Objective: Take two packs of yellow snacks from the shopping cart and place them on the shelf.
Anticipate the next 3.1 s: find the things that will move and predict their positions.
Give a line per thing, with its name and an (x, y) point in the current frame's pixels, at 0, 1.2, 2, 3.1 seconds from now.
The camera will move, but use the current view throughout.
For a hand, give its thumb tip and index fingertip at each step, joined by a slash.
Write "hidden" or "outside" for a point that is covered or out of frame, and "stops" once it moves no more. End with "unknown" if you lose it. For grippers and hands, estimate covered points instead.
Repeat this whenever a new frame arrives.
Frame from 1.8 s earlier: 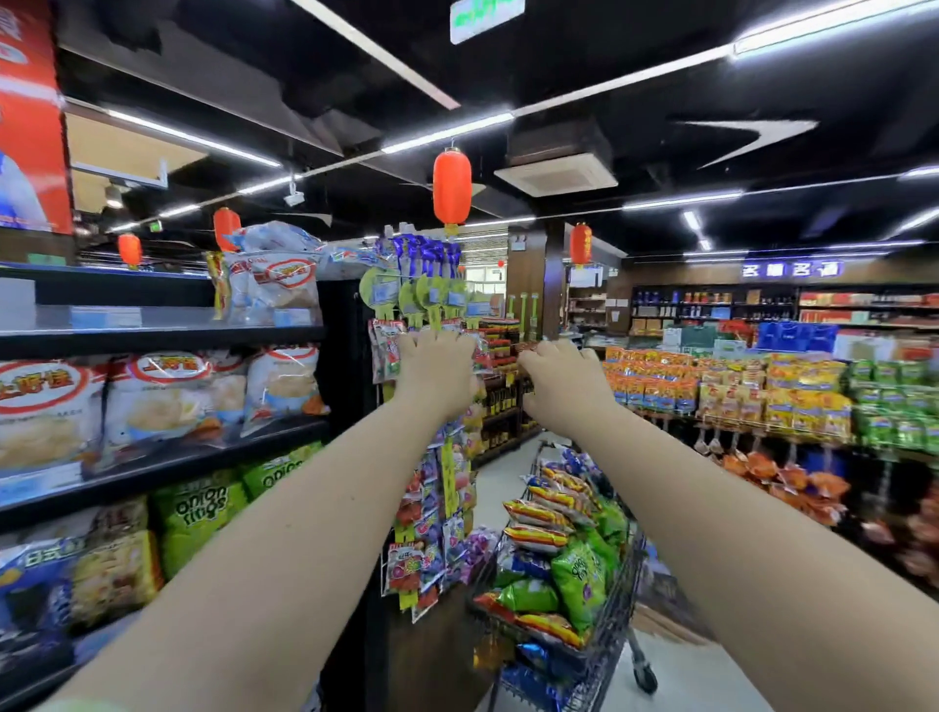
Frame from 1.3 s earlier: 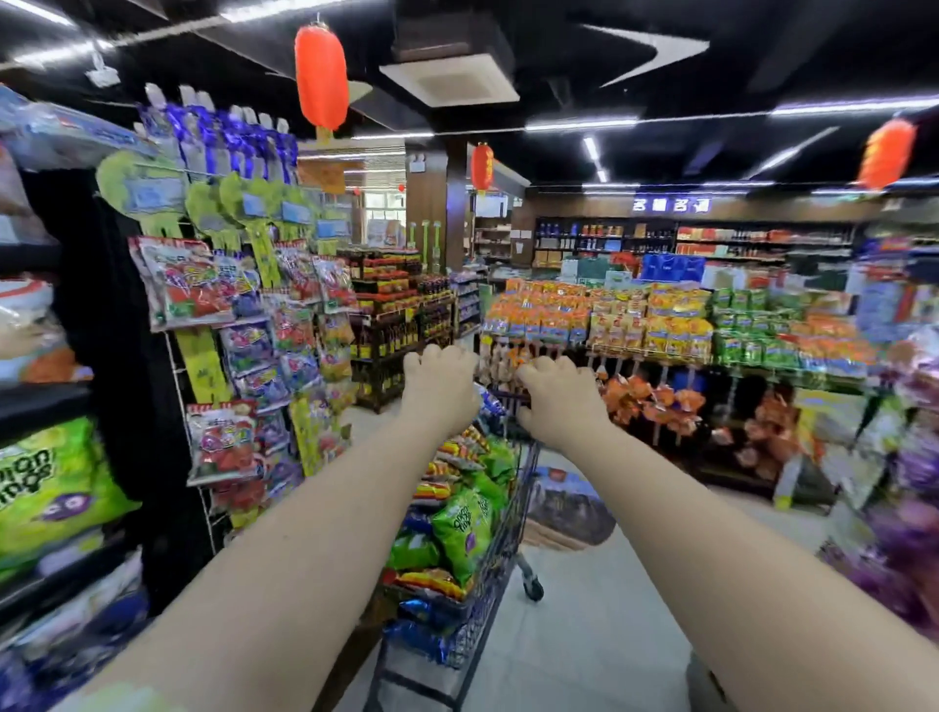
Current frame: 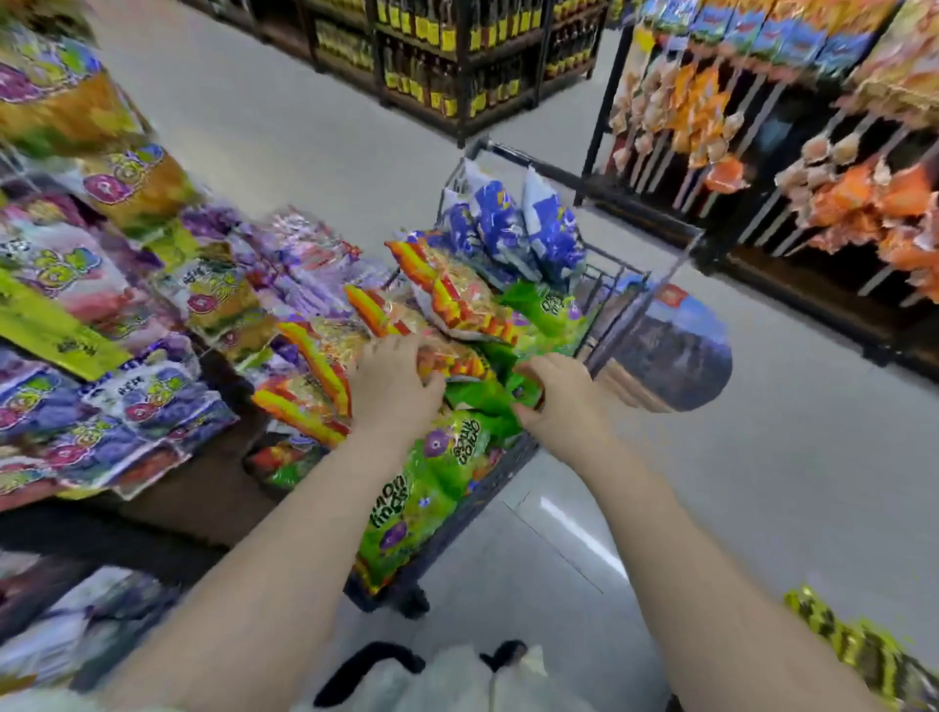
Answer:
yellow prawn cracker bag: (452, 291) (447, 304) (233, 538) hidden
yellow prawn cracker bag: (411, 332) (378, 359) outside hidden
left hand: (437, 370)/(425, 347) (414, 330)/(360, 322) outside unknown
right hand: (512, 407)/(518, 373) (494, 293)/(476, 305) (289, 536)/(247, 485) unknown

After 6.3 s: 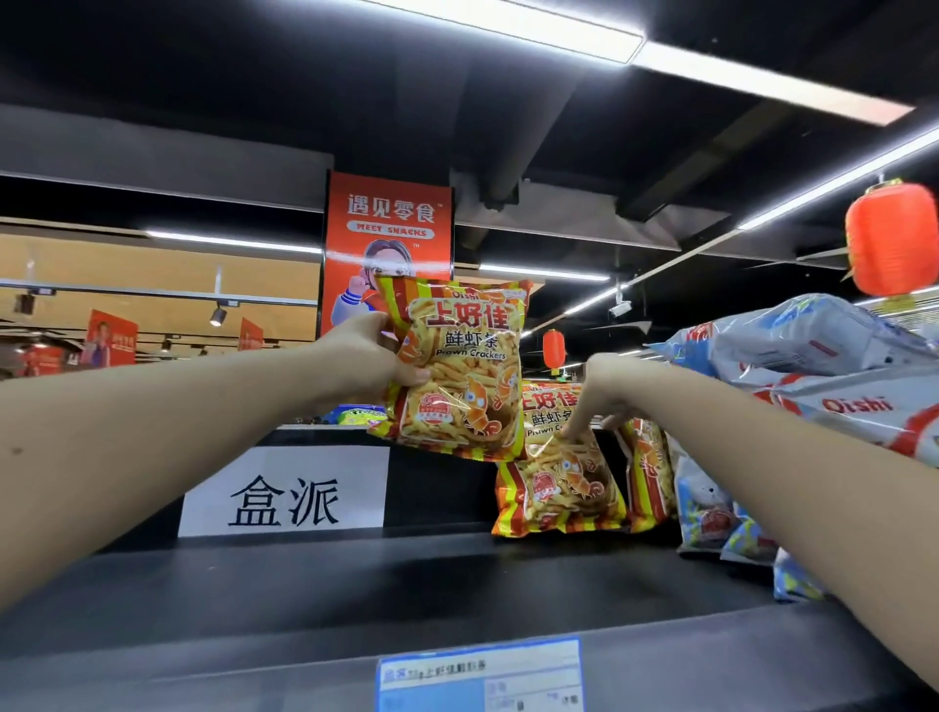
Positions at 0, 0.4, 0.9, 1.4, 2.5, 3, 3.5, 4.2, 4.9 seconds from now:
yellow prawn cracker bag: (558, 462) (564, 491) hidden hidden hidden hidden hidden hidden hidden
yellow prawn cracker bag: (455, 367) (506, 366) (582, 467) (589, 471) (593, 449) stops
left hand: (430, 381)/(415, 346) (496, 374)/(465, 338) (552, 445)/(528, 449) (543, 419)/(500, 411) unknown
right hand: (564, 437)/(585, 393) (539, 376)/(573, 356) (613, 465)/(644, 436) (594, 429)/(610, 380) unknown

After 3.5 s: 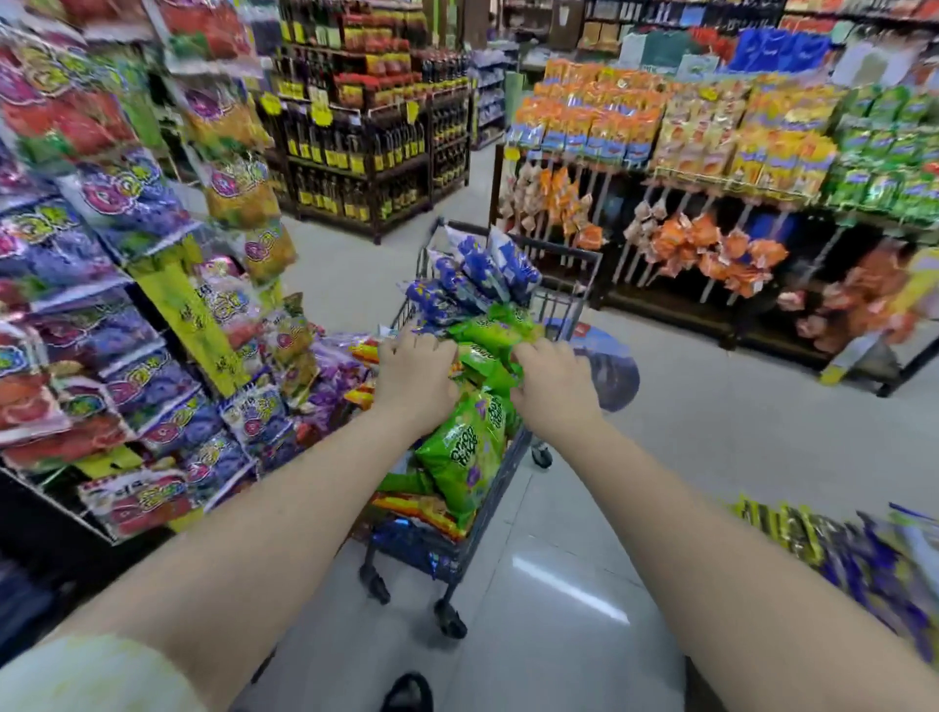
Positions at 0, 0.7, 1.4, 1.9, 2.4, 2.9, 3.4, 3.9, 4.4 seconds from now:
yellow prawn cracker bag: (367, 352) (406, 345) (408, 362) (323, 407) outside hidden hidden hidden hidden
yellow prawn cracker bag: (361, 396) (411, 406) (404, 422) (295, 510) outside hidden hidden hidden hidden
left hand: (449, 382)/(446, 356) (380, 379)/(364, 383) (409, 389)/(378, 414) (326, 478)/(279, 517) outside unknown
right hand: (521, 387)/(518, 357) (435, 349)/(439, 338) (424, 354)/(424, 352) (360, 393)/(346, 366) outside unknown

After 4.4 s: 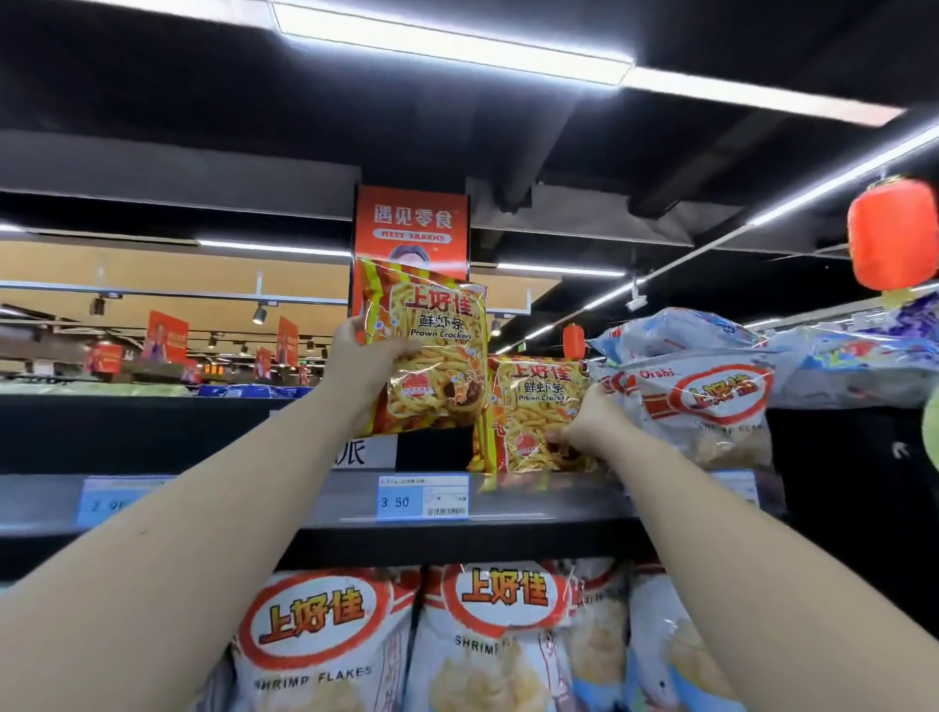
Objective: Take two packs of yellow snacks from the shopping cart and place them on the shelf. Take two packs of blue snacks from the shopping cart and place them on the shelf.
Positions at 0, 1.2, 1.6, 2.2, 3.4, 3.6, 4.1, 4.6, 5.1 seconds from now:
yellow prawn cracker bag: (424, 348) (557, 416) (559, 416) (579, 406) hidden hidden hidden hidden hidden
left hand: (425, 346)/(376, 321) (538, 458)/(502, 416) (538, 451)/(496, 409) (634, 466)/(624, 428) unknown
right hand: (543, 433)/(594, 387) (580, 432)/(600, 372) (582, 430)/(605, 372) (680, 494)/(687, 458) unknown

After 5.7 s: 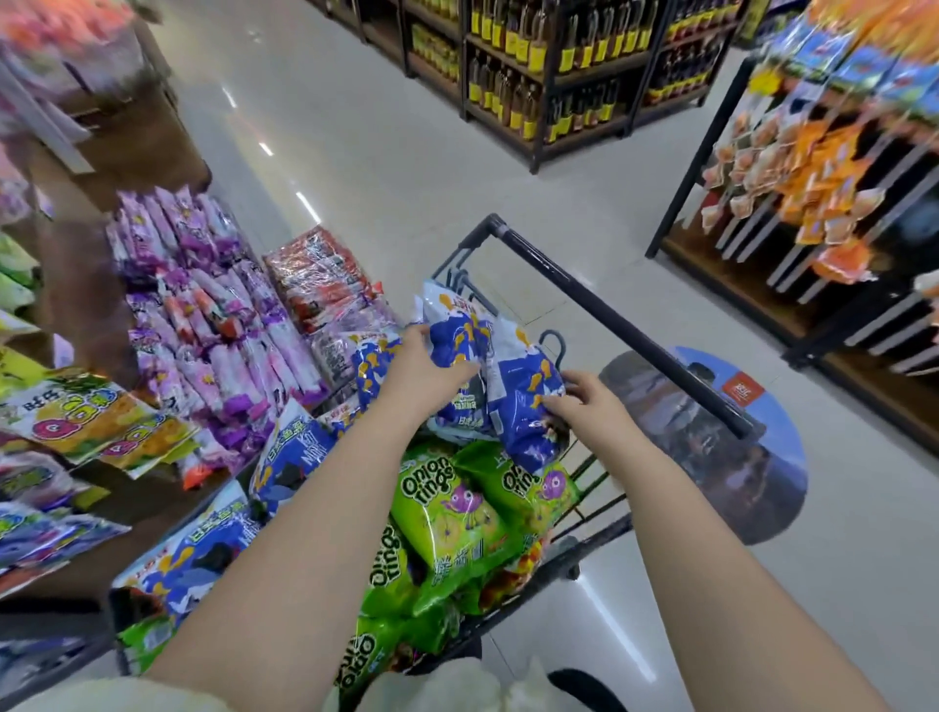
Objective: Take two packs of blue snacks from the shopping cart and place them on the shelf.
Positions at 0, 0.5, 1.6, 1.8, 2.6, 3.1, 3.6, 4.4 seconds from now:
blue snack bag: (522, 393) (513, 394) outside outside hidden hidden hidden hidden
blue snack bag: (456, 357) (437, 362) outside outside hidden hidden hidden hidden
left hand: (479, 360)/(434, 326) (466, 384)/(413, 337) outside unknown
right hand: (534, 400)/(546, 382) (530, 397)/(530, 377) outside outside unknown

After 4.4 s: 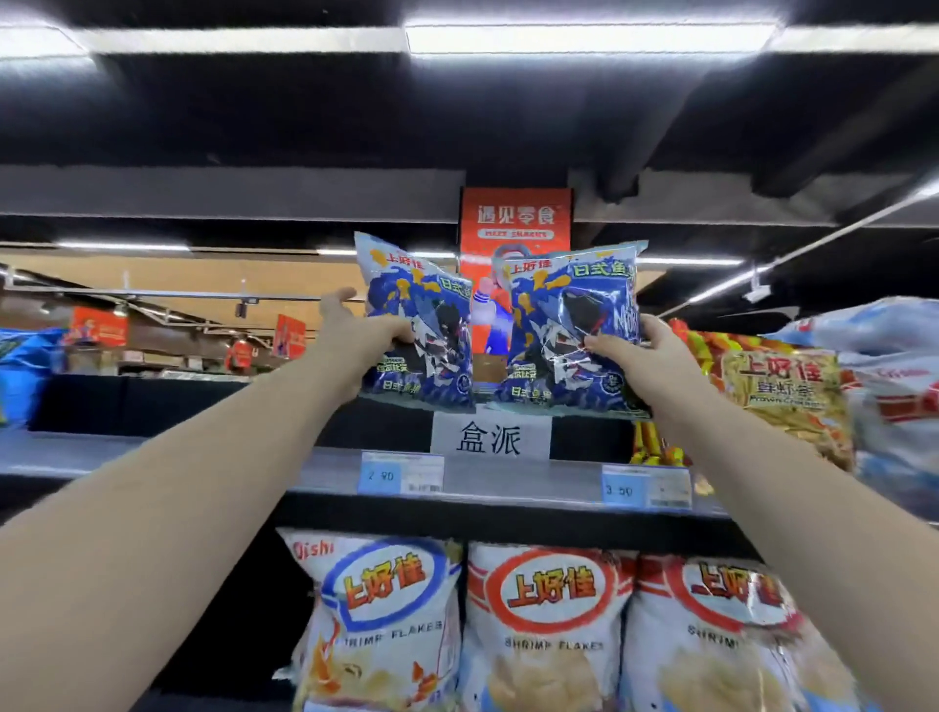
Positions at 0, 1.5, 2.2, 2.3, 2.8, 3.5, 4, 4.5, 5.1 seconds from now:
blue snack bag: (575, 330) (567, 409) (569, 409) (571, 413) hidden hidden hidden hidden hidden
blue snack bag: (417, 326) (456, 328) (479, 342) (492, 344) (578, 382) (582, 412) (582, 412) (587, 412) (607, 420)
left hand: (411, 335)/(360, 296) (451, 341)/(443, 306) (475, 357)/(466, 319) (491, 357)/(479, 320) (559, 368)/(542, 335) (572, 403)/(543, 329) (531, 438)/(583, 427) (559, 421)/(602, 401) (638, 382)/(639, 363)
right hand: (582, 337)/(603, 320) (587, 389)/(577, 329) (573, 407)/(549, 368) (568, 364)/(568, 335) (596, 383)/(625, 344) (603, 427)/(589, 354) (629, 472)/(601, 401) (619, 451)/(599, 394) (698, 407)/(684, 381)

